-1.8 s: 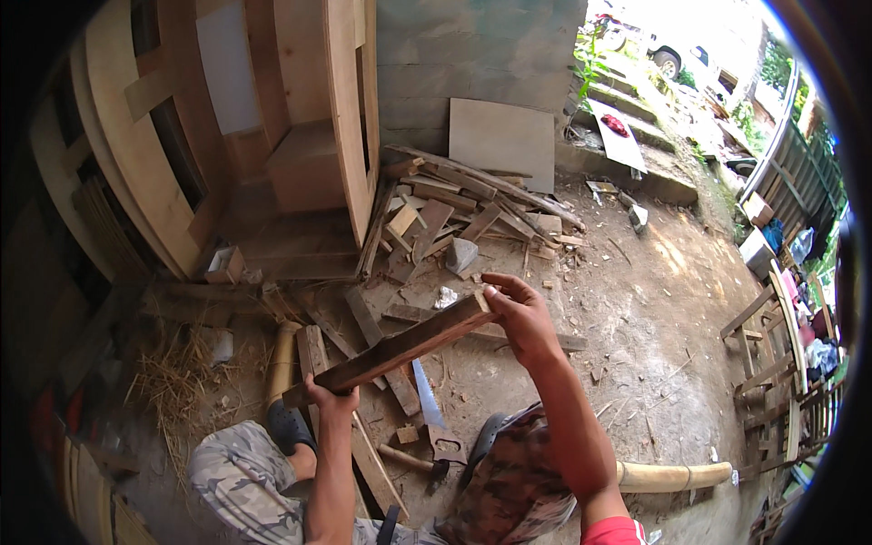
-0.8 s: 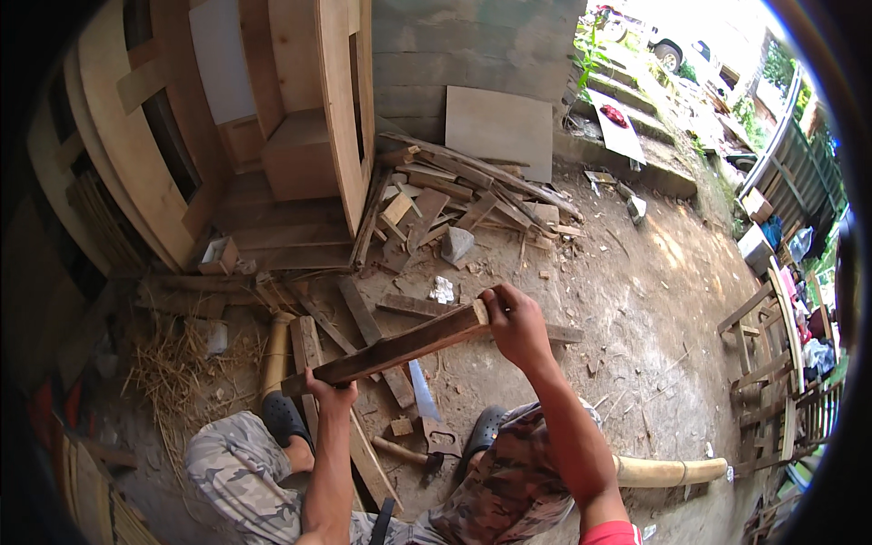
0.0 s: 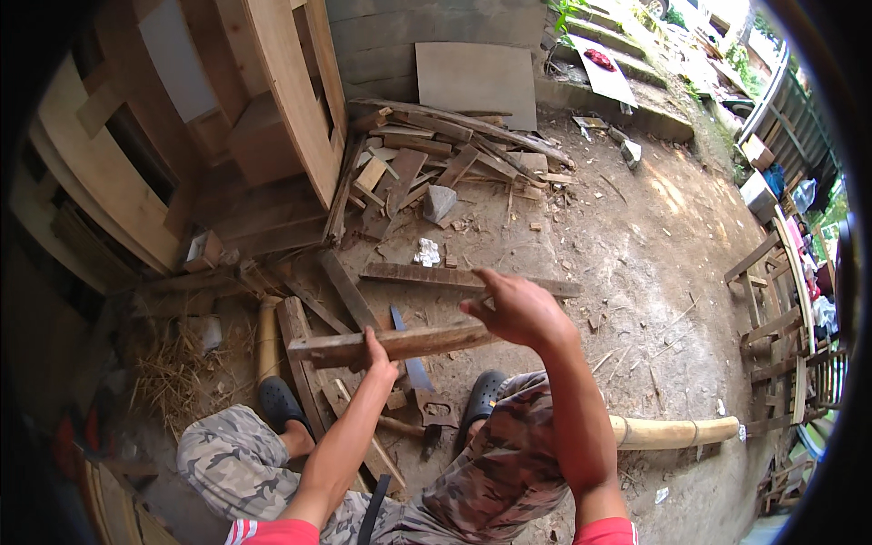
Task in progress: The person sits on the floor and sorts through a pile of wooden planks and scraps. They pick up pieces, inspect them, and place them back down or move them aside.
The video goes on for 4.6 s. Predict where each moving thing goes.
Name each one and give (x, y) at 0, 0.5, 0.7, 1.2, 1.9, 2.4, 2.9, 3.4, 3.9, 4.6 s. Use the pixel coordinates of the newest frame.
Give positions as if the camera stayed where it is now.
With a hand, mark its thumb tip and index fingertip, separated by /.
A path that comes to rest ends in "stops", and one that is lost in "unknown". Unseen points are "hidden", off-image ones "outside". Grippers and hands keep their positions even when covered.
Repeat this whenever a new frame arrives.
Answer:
long notched wooden beam: (395, 343) (416, 301) (435, 306) (417, 317) (440, 318) (414, 315) stops
left hand: (366, 324)/(379, 337) (402, 303)/(396, 304) (389, 309)/(387, 324) (401, 335)/(390, 315) (444, 317)/(431, 301) (461, 379)/(483, 417) (530, 281)/(533, 304) (514, 230)/(517, 244) (519, 212)/(525, 226) (523, 145)/(525, 157)
right hand: (466, 308)/(483, 276) (475, 294)/(496, 265) (479, 293)/(497, 268) (469, 320)/(482, 293) (457, 330)/(461, 309) (498, 398)/(501, 413) (543, 285)/(554, 321) (530, 267)/(542, 284) (515, 202)/(524, 216) (504, 171)/(508, 177)

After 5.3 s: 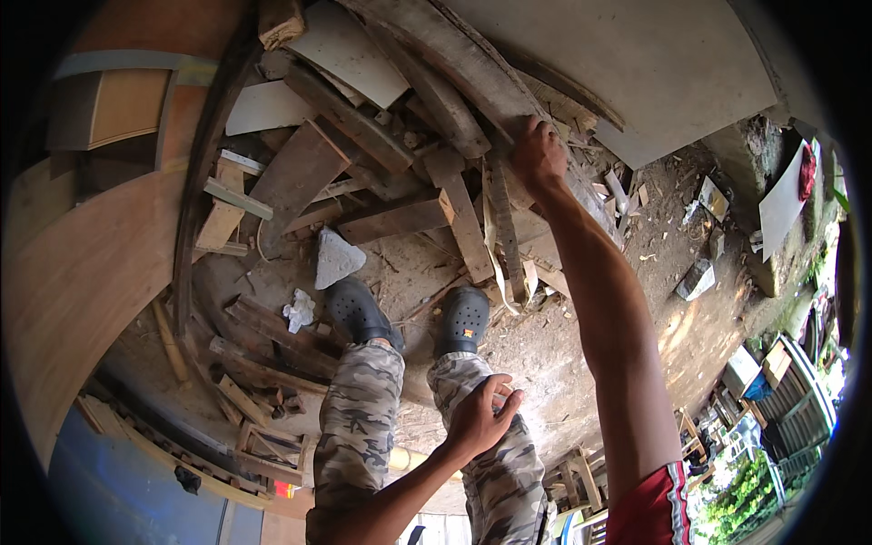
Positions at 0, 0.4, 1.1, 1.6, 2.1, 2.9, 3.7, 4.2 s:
long wide weathered board: (501, 95) (550, 83) (536, 82) stops
pale plank with tapered end: (436, 93) (436, 93) (400, 80) (405, 98) (497, 180) (521, 168) stops
short flat brown plank: (395, 218) (395, 218) (395, 218) (395, 218) (395, 218) (395, 218) (400, 282) (375, 281)
left hand: (519, 391)/(504, 379) (504, 378)/(491, 369) (482, 359)/(475, 355) (452, 349)/(447, 342) (431, 339)/(432, 336) (435, 338)/(436, 334) (437, 333)/(442, 331) (433, 331)/(437, 329)
right hand: (518, 144)/(533, 121) (591, 114)/(591, 102) (443, 150)/(466, 113) (460, 175)/(472, 142) (515, 265)/(537, 249) (450, 230)/(469, 190) (423, 319)/(438, 314) (458, 243)/(485, 211)

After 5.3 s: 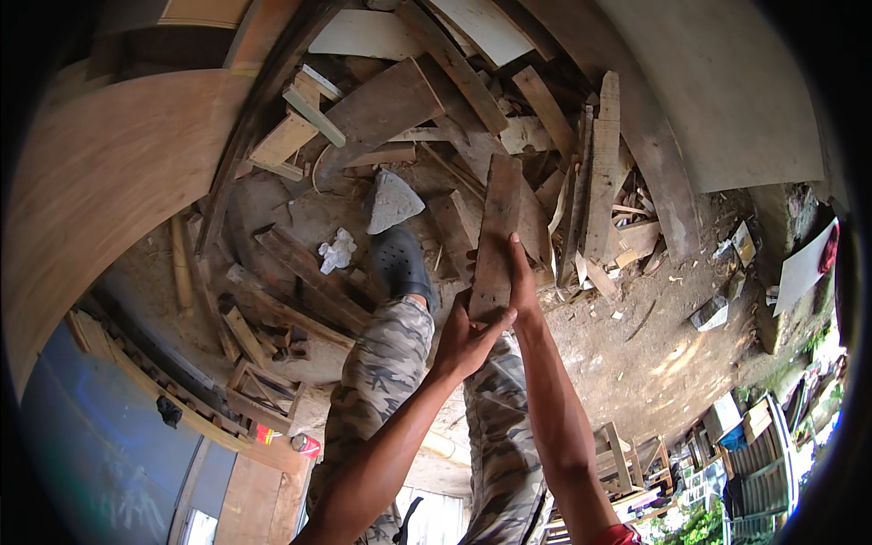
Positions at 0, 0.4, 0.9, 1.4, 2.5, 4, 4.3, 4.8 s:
short reddish-brown wood block: (497, 238) (474, 236) (433, 224) (416, 208) (427, 246) (476, 258) (465, 271) (393, 285)
short grey knotted wood block: (454, 68) (454, 68) (454, 68) (453, 60) (472, 243) (505, 257) (491, 268) (425, 304)
left hand: (512, 314)/(487, 294) (497, 303)/(469, 290) (442, 273)/(416, 249) (443, 275)/(440, 270) (436, 283)/(445, 285) (485, 353)/(468, 297) (478, 350)/(463, 308) (434, 296)/(420, 291)
right hand: (517, 237)/(482, 246) (503, 223)/(496, 228) (448, 206)/(446, 204) (470, 137)/(495, 99) (491, 274)/(469, 280) (487, 366)/(491, 306) (461, 370)/(471, 326) (420, 401)/(441, 354)

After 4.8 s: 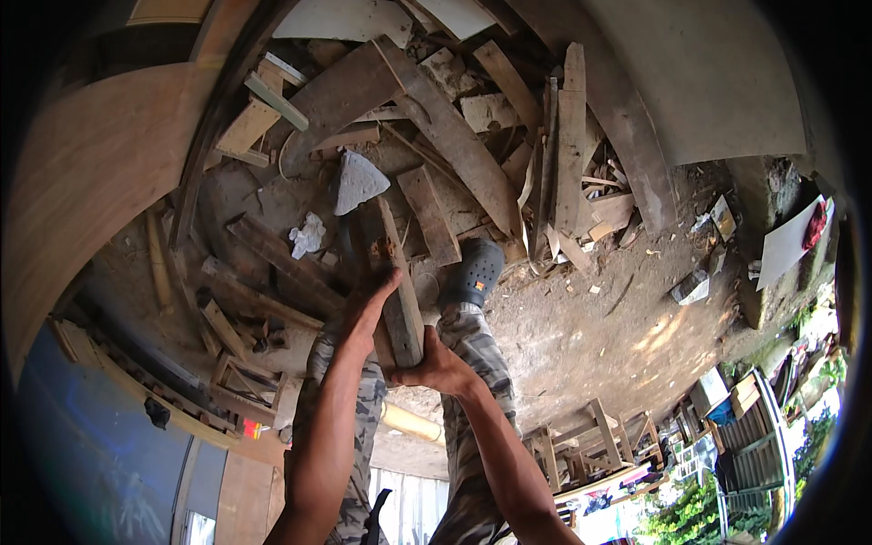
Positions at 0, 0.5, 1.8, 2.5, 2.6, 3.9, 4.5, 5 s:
short reddish-brown wood block: (362, 266) hidden (375, 339) (217, 331) stops
short grey knotted wood block: (395, 283) (398, 294) (366, 335) (228, 330) stops
left hand: (400, 273)/(388, 270) (389, 305)/(387, 292) (340, 387)/(371, 369) (244, 395)/(254, 389) (248, 401)/(255, 402) (240, 398)/(256, 400) (180, 400)/(192, 396) (200, 401)/(211, 402)
right hand: (393, 380)/(413, 332) (408, 391)/(440, 350) (361, 402)/(362, 363) (271, 301)/(262, 271) (310, 339)/(310, 321) (263, 369)/(273, 360) (208, 376)/(215, 373) (191, 408)/(199, 400)

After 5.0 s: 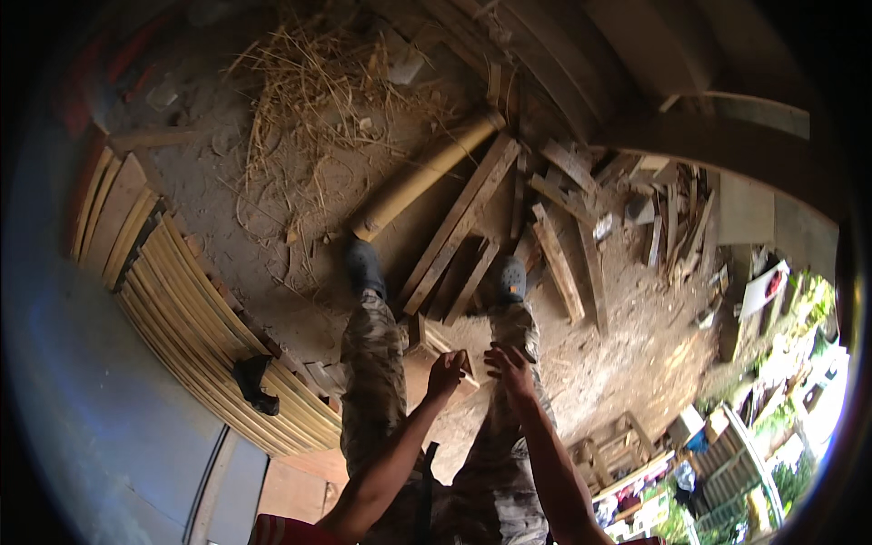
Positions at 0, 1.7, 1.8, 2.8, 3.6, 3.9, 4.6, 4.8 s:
short grey knotted wood block: (471, 282) (471, 282) (471, 282) (471, 282) (471, 282) (471, 271) (486, 301) (499, 323)
left hand: (462, 354)/(462, 360) (455, 347)/(448, 334) (452, 348)/(447, 334) (462, 320)/(458, 301) (444, 297)/(434, 282) (451, 293)/(436, 271) (447, 283)/(434, 265) (453, 293)/(435, 269)
right hand: (496, 351)/(492, 345) (488, 374)/(494, 364) (488, 371)/(494, 360) (474, 333)/(484, 319) (468, 296)/(477, 287) (444, 289)/(468, 279) (480, 311)/(484, 306) (501, 329)/(507, 324)

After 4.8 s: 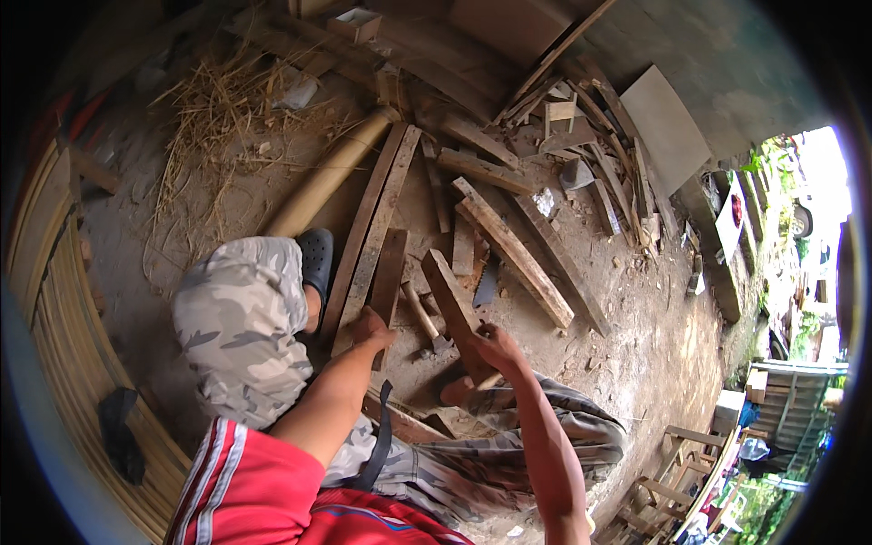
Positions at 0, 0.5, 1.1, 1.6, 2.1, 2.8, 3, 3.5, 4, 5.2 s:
short reddish-brown wood block: (386, 289) (396, 296) (407, 299) (406, 300) (404, 304) (411, 312) (408, 310) (398, 319) (398, 317) (417, 285)
short grey knotted wood block: (456, 313) (449, 299) (426, 302) (446, 281) (421, 311) (425, 315) (424, 312) (417, 320) (418, 315) (437, 281)
left hand: (395, 334)/(365, 310) (388, 311)/(394, 322) (403, 303)/(409, 318) (392, 299)/(399, 317) (400, 306)/(407, 320) (415, 316)/(417, 328) (416, 315)/(419, 330) (400, 284)/(413, 299) (411, 288)/(418, 302) (428, 264)/(432, 272)
right hand: (468, 337)/(477, 337) (441, 324)/(454, 323) (410, 316)/(421, 312) (424, 312)/(441, 302) (401, 334)/(420, 321) (409, 344)/(406, 340) (410, 345)/(408, 341) (409, 360)/(411, 350) (412, 373)/(426, 349) (423, 356)/(441, 321)

